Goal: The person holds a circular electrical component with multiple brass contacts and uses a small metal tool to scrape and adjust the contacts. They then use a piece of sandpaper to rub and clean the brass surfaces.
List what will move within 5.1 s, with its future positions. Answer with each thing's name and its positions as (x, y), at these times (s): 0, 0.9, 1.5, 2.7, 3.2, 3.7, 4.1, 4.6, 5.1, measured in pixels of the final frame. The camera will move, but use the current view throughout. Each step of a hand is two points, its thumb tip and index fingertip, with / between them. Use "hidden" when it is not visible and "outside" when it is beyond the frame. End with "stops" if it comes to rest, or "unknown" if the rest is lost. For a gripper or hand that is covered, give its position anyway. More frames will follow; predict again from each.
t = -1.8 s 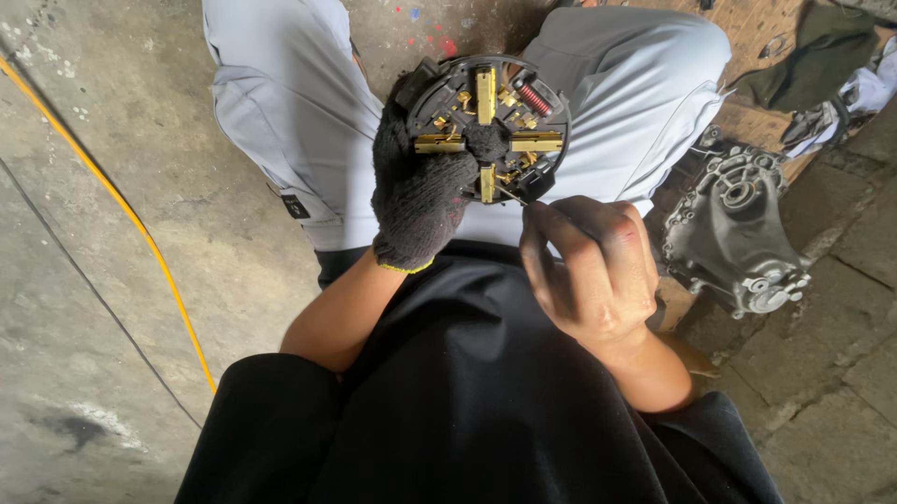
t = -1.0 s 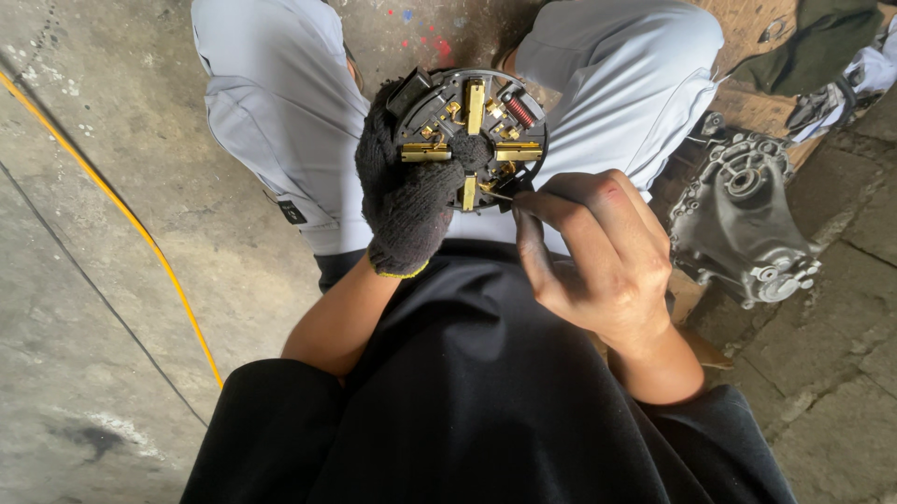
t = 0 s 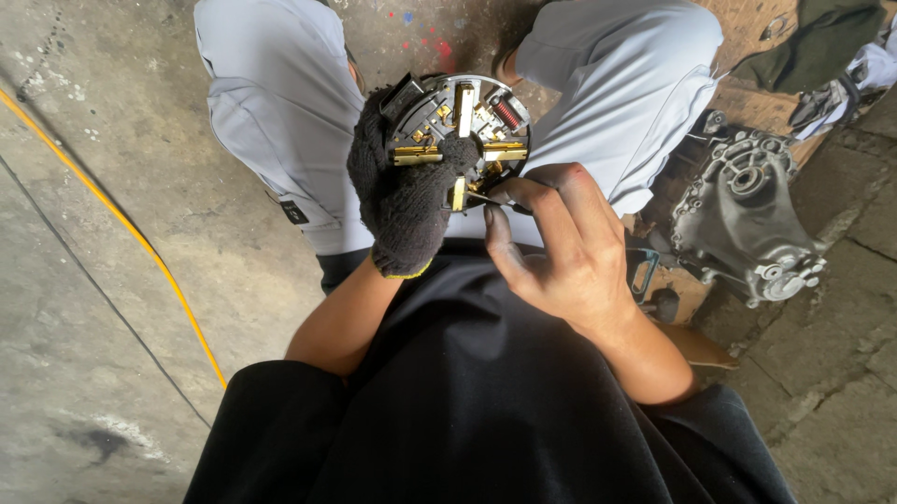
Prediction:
round black brush holder with brass contacts: (458, 146) (445, 143) (443, 144) (480, 147) (505, 111) (544, 141) (523, 125) (505, 128) (488, 143)
small screwdriver with black handle: (500, 203) (493, 194) (516, 214) (552, 205) (578, 168) (568, 179) (558, 179) (593, 128) (571, 123)
left hand: (461, 159)/(469, 148) (459, 177)/(459, 161) (466, 175)/(461, 157) (493, 200)/(472, 168) (509, 172)/(472, 95) (539, 208)/(525, 129) (520, 197)/(506, 134) (454, 151)/(459, 121) (439, 137)/(452, 93)
right hand: (499, 207)/(511, 185) (492, 189)/(501, 176) (526, 215)/(535, 198) (553, 198)/(567, 192) (550, 159)/(553, 153) (548, 179)/(529, 162) (534, 187)/(526, 177) (571, 125)/(557, 140) (560, 129)/(547, 152)

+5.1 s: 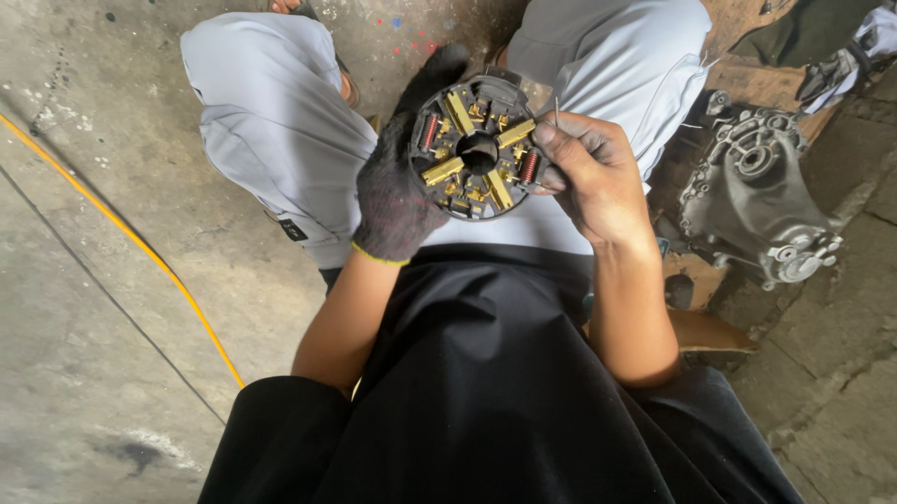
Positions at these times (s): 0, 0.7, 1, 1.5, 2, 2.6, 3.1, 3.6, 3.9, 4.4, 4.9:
round black brush holder with brass contacts: (476, 148) (456, 167) (467, 179) (473, 191) (468, 186) (455, 167) (455, 167) (458, 171) (458, 170) (471, 162) (493, 141)
small screwdriver with black handle: (558, 123) (577, 114) (546, 159) (551, 164) (531, 152) (533, 143) (539, 149) (539, 150) (534, 151) (594, 141) (551, 125)
left hand: (427, 147)/(438, 101) (465, 162)/(447, 91) (417, 152)/(428, 124) (434, 167)/(434, 135) (433, 171)/(430, 136) (401, 120)/(432, 92) (464, 154)/(463, 90) (457, 152)/(456, 96) (453, 156)/(453, 100) (440, 127)/(467, 97) (458, 149)/(444, 85)
right hand: (547, 130)/(536, 154) (576, 126)/(571, 120) (548, 155)/(548, 137) (555, 164)/(562, 150) (532, 160)/(542, 143) (529, 149)/(536, 126) (547, 148)/(550, 140) (541, 154)/(549, 141) (545, 157)/(546, 144) (571, 145)/(583, 117) (532, 140)/(515, 145)

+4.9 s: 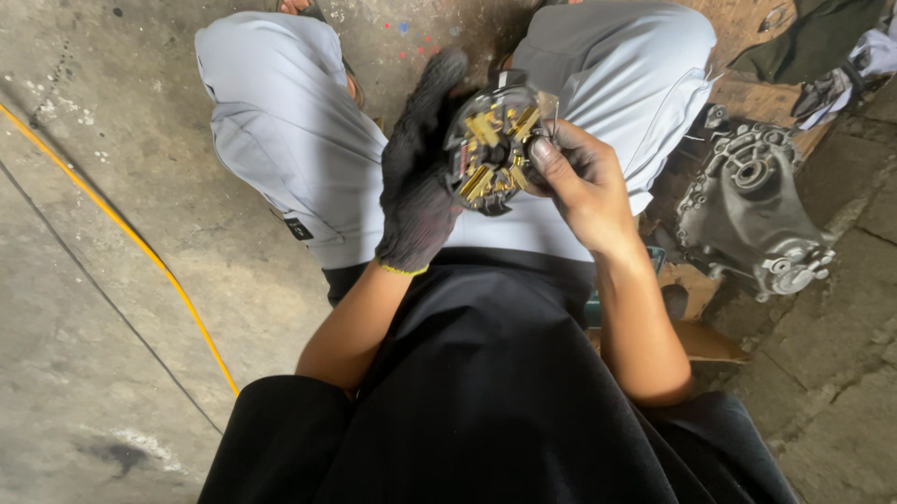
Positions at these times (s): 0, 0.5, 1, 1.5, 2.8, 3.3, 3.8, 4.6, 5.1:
round black brush holder with brass contacts: (500, 146) (527, 143) (529, 157) (514, 139) (499, 131) (502, 126) (501, 125) (475, 121) (489, 128)
small screwdriver with black handle: (558, 132) (567, 126) (576, 121) (579, 123) (533, 175) (538, 178) (543, 173) (540, 179) (521, 187)
left hand: (467, 153)/(454, 89) (507, 225)/(506, 129) (506, 225)/(509, 132) (496, 206)/(478, 137) (495, 192)/(464, 121) (496, 195)/(474, 128) (507, 194)/(484, 130) (493, 177)/(470, 130) (481, 176)/(457, 126)
right hand: (539, 146)/(522, 150) (556, 139)/(535, 114) (558, 137)/(538, 117) (598, 133)/(562, 100) (532, 177)/(542, 166) (540, 179)/(551, 170) (543, 172)/(555, 166) (537, 181)/(541, 165) (499, 170)/(510, 161)

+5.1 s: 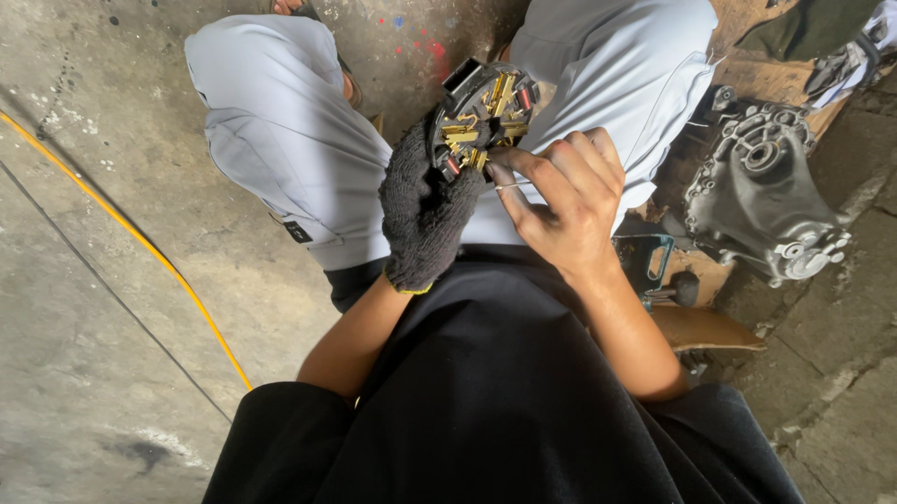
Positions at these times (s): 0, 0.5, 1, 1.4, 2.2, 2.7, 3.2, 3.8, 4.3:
round black brush holder with brass contacts: (485, 123) (499, 126) (497, 131) (499, 133) (468, 125) (491, 127) (488, 126) (461, 117) (437, 126)
small screwdriver with black handle: (519, 183) (521, 184) (542, 176) (557, 164) (518, 206) (560, 164) (553, 167) (521, 202) (503, 200)
left hand: (479, 173)/(452, 123) (485, 173)/(459, 120) (500, 195)/(479, 128) (520, 201)/(486, 118) (495, 183)/(453, 123) (494, 187)/(467, 136) (503, 199)/(478, 142) (489, 192)/(480, 165) (487, 186)/(473, 166)
right hand: (496, 166)/(506, 157) (500, 164)/(502, 149) (511, 165)/(521, 148) (557, 176)/(542, 147) (514, 199)/(519, 186) (558, 163)/(552, 143) (545, 169)/(544, 153) (515, 195)/(527, 188) (500, 194)/(517, 193)

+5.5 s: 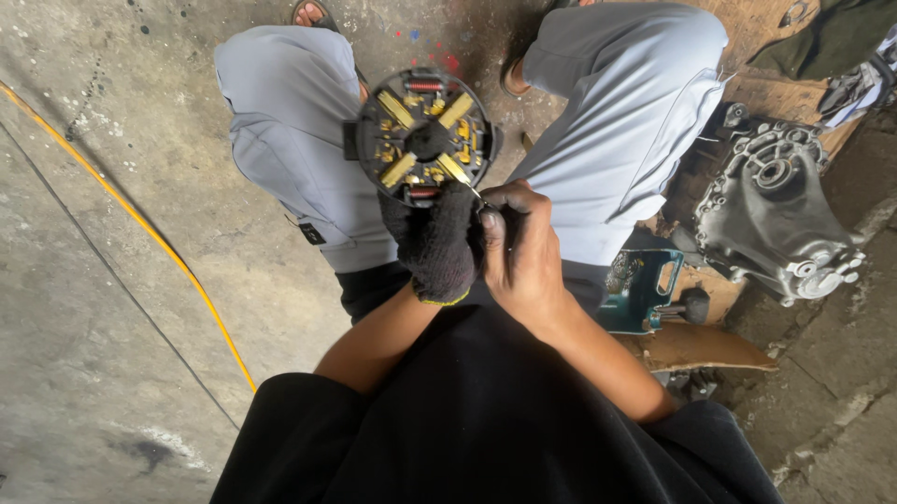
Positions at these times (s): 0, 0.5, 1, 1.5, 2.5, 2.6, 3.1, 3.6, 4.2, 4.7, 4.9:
round black brush holder with brass contacts: (425, 139) (422, 143) (426, 147) (416, 149) (416, 146) (405, 145) (436, 136) (439, 120) (433, 108) (499, 155) (509, 104)
small screwdriver with black handle: (484, 204) (489, 211) (488, 224) (485, 223) (473, 216) (466, 215) (492, 227) (500, 215) (516, 231) (527, 207) (532, 197)
left hand: (467, 178)/(475, 178) (471, 186)/(489, 187) (477, 204)/(488, 199) (478, 210)/(484, 201) (483, 198)/(480, 184) (483, 196)/(480, 183) (476, 193)/(474, 186) (479, 187)/(468, 174) (473, 183)/(464, 151) (471, 175)/(473, 139) (483, 195)/(441, 89)
right hand: (487, 211)/(501, 198) (490, 220)/(488, 202) (487, 227)/(486, 204) (484, 226)/(482, 206) (471, 219)/(472, 205) (464, 219)/(466, 206) (490, 233)/(492, 214) (499, 227)/(504, 211) (518, 232)/(515, 219) (554, 136)/(538, 135) (554, 130)/(535, 107)

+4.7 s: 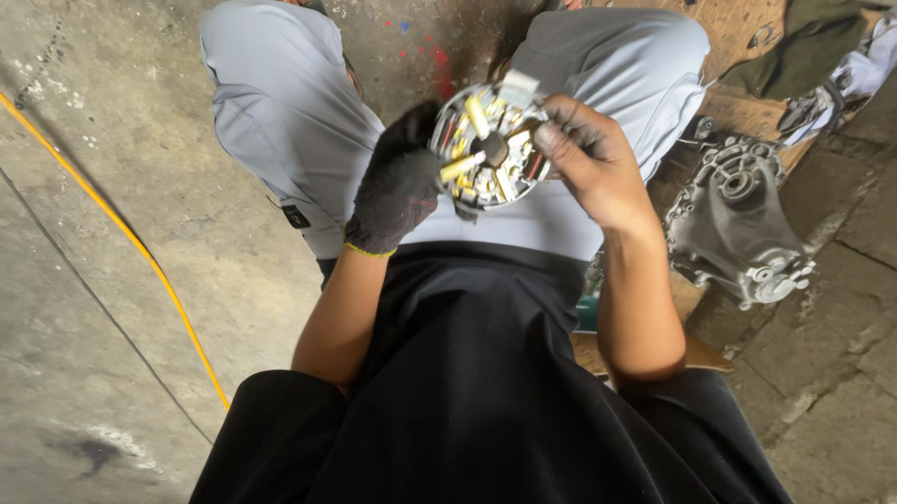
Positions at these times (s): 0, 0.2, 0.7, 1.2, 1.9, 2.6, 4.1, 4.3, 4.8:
round black brush holder with brass contacts: (491, 146) (505, 94) (462, 96) (470, 102) (457, 107) (466, 113) (475, 137) (479, 133) (457, 116)
small screwdriver with black handle: (517, 197) (522, 188) (536, 162) (533, 181) (530, 181) (529, 180) (517, 185) (518, 192) (518, 194)
left hand: (461, 164)/(464, 128) (476, 182)/(437, 74) (457, 119)/(453, 87) (468, 117)/(462, 67) (457, 138)/(449, 121) (419, 143)/(490, 132) (474, 173)/(487, 169) (485, 184)/(485, 169) (473, 181)/(472, 150)
right hand: (547, 128)/(530, 128) (547, 123)/(528, 100) (543, 168)/(548, 150) (534, 185)/(529, 161) (533, 186)/(528, 162) (524, 183)/(523, 176) (512, 184)/(511, 176) (514, 190)/(515, 186) (522, 195)/(515, 196)

